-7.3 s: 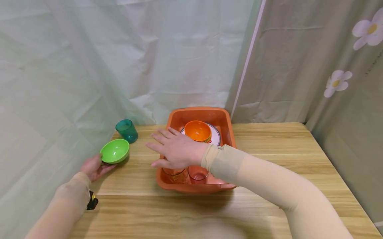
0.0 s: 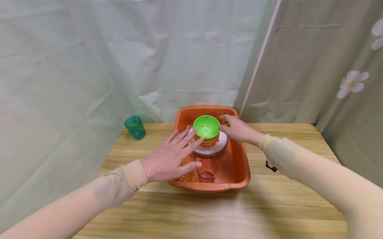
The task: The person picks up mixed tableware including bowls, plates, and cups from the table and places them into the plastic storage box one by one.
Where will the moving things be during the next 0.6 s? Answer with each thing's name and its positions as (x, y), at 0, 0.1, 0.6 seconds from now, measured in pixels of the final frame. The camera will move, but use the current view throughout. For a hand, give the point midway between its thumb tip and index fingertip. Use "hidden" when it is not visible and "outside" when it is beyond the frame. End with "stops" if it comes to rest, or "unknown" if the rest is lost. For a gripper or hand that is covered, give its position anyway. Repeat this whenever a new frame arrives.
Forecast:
right hand: (213, 122) (213, 124) (222, 136)

